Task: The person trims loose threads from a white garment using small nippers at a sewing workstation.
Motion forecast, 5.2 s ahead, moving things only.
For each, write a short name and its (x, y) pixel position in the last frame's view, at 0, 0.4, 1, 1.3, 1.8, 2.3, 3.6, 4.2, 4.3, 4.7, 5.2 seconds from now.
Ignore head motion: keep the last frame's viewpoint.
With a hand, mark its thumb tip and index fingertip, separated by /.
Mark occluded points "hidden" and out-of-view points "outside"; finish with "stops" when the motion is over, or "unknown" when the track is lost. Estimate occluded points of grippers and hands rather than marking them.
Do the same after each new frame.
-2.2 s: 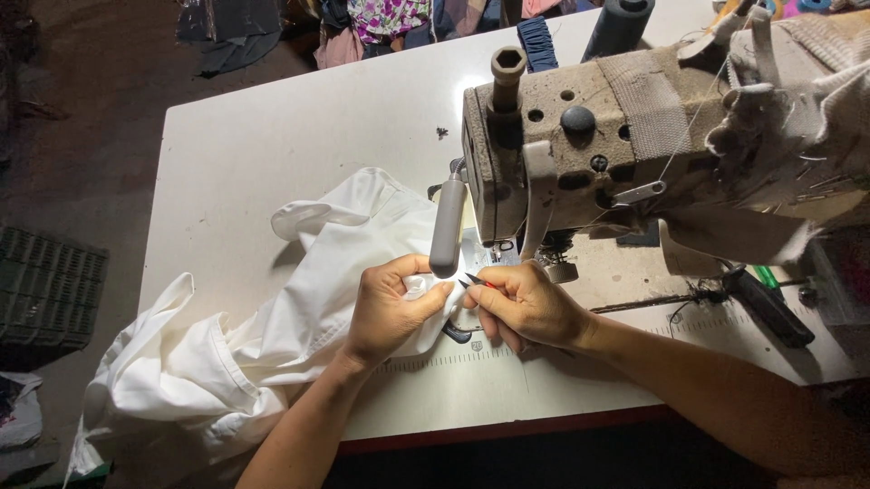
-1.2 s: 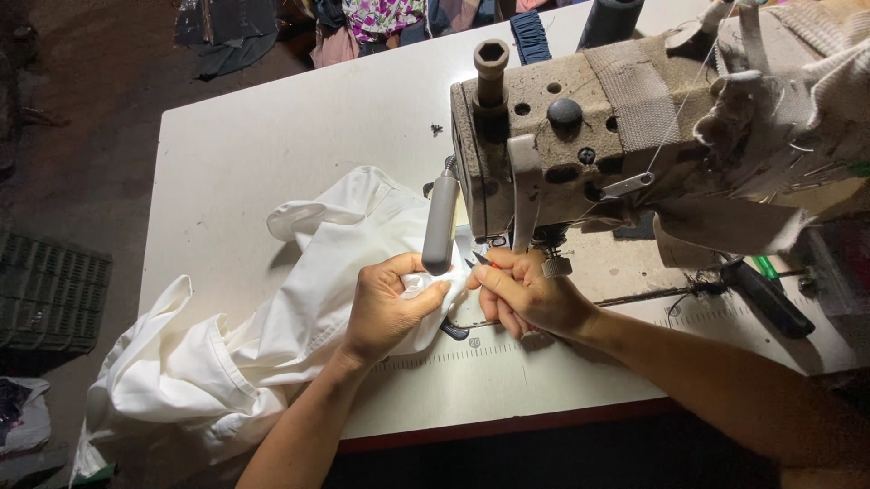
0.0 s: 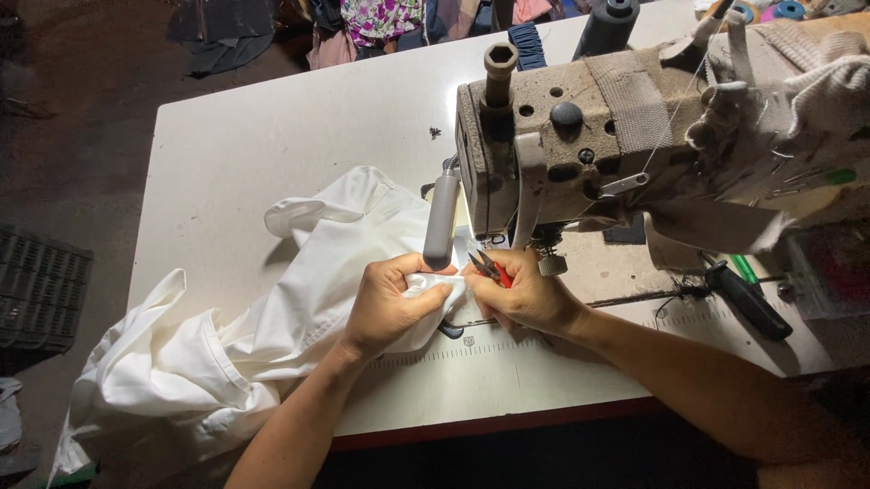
red-handled thread nippers: (500, 276) (500, 278) (491, 282) (495, 279) (495, 277) (485, 285) (485, 284) hidden hidden hidden hidden
left hand: (449, 292)/(449, 276) (437, 273)/(437, 257) (444, 280)/(442, 264) (443, 287)/(443, 268) (437, 277)/(442, 263) (442, 286)/(441, 268) (443, 287)/(439, 272) (447, 290)/(446, 276) stops
right hand: (464, 286)/(469, 297) (471, 282)/(464, 285) (465, 280)/(457, 282) (466, 277)/(465, 291) (466, 270)/(464, 282) (461, 290)/(443, 278) (462, 287)/(445, 280) (468, 286)/(459, 281) (466, 288)/(460, 284) (487, 299)/(487, 291) (471, 295)/(462, 282)

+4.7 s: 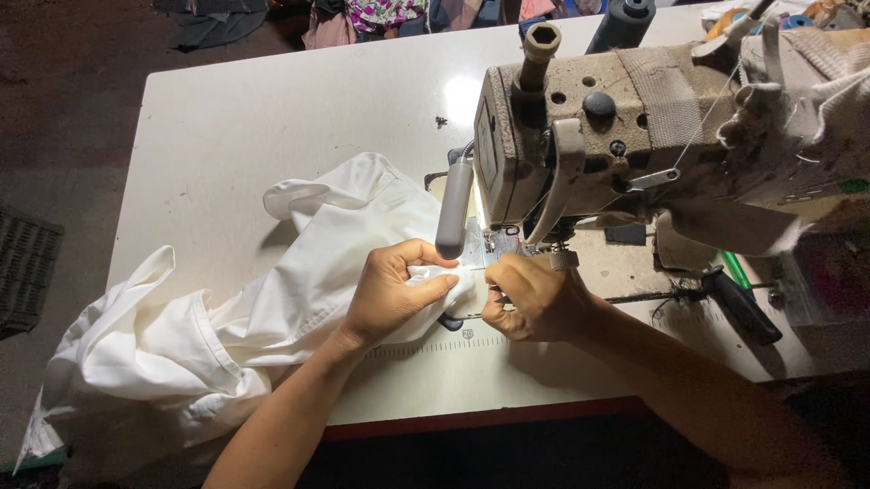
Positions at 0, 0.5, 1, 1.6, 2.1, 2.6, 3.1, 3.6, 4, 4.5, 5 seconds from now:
red-handled thread nippers: hidden hidden hidden (500, 297) (489, 290) (503, 277) (501, 290) (489, 279) stops
left hand: (450, 286)/(453, 266) (453, 286)/(455, 266) (457, 290)/(462, 271) (434, 266)/(433, 246) (444, 280)/(442, 262) (442, 281)/(441, 264) (445, 277)/(447, 258) (447, 279)/(448, 262) stops
right hand: (491, 291)/(490, 284) (476, 286)/(468, 273) (472, 293)/(484, 295) (476, 302)/(475, 269) (467, 293)/(467, 255) (476, 283)/(471, 249) (475, 286)/(461, 265) (475, 283)/(461, 270) stops

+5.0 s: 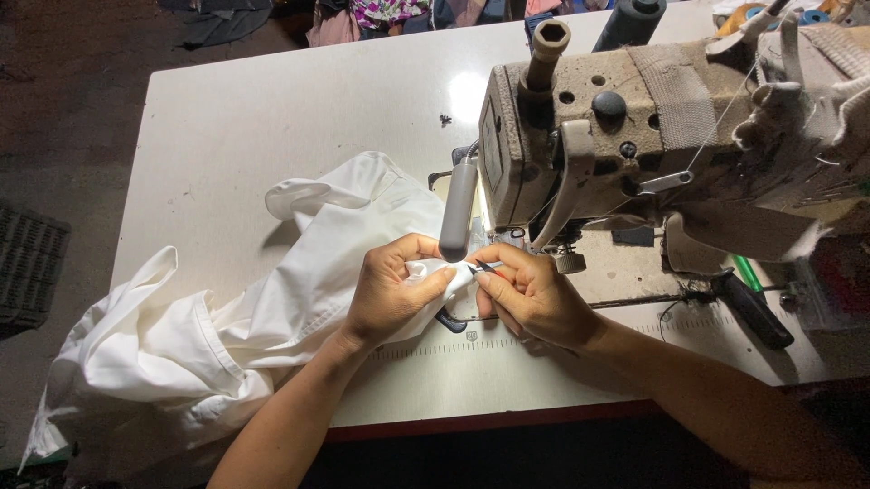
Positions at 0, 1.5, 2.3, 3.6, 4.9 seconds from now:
white button-up shirt: (281, 303) (278, 303) (283, 295) (258, 273) (293, 276)
red-handled thread nippers: (492, 272) (500, 284) hidden (510, 243) (510, 243)
left hand: (450, 277)/(450, 264) (444, 283)/(455, 271) (430, 270)/(432, 254) (370, 294)/(366, 282) (278, 279)/(265, 249)
right hand: (483, 276)/(465, 272) (474, 278)/(474, 295) (516, 252)/(527, 263) (404, 271)/(395, 271) (457, 311)/(450, 313)

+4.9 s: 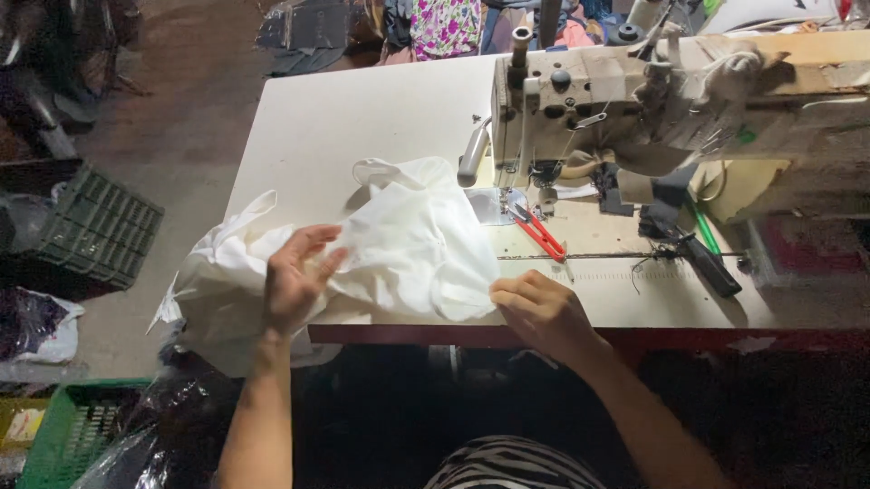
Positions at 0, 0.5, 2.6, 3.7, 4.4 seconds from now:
white button-up shirt: (356, 261) (344, 268) (251, 196) (327, 245) (359, 240)
left hand: (348, 256)/(341, 231) (316, 277)/(288, 237) (237, 182)/(238, 171) (311, 192)/(303, 167) (292, 331)/(303, 315)
right hand: (494, 298)/(488, 300) (498, 317)/(488, 312) (404, 168)/(399, 126) (422, 253)/(428, 214) (505, 245)/(496, 248)

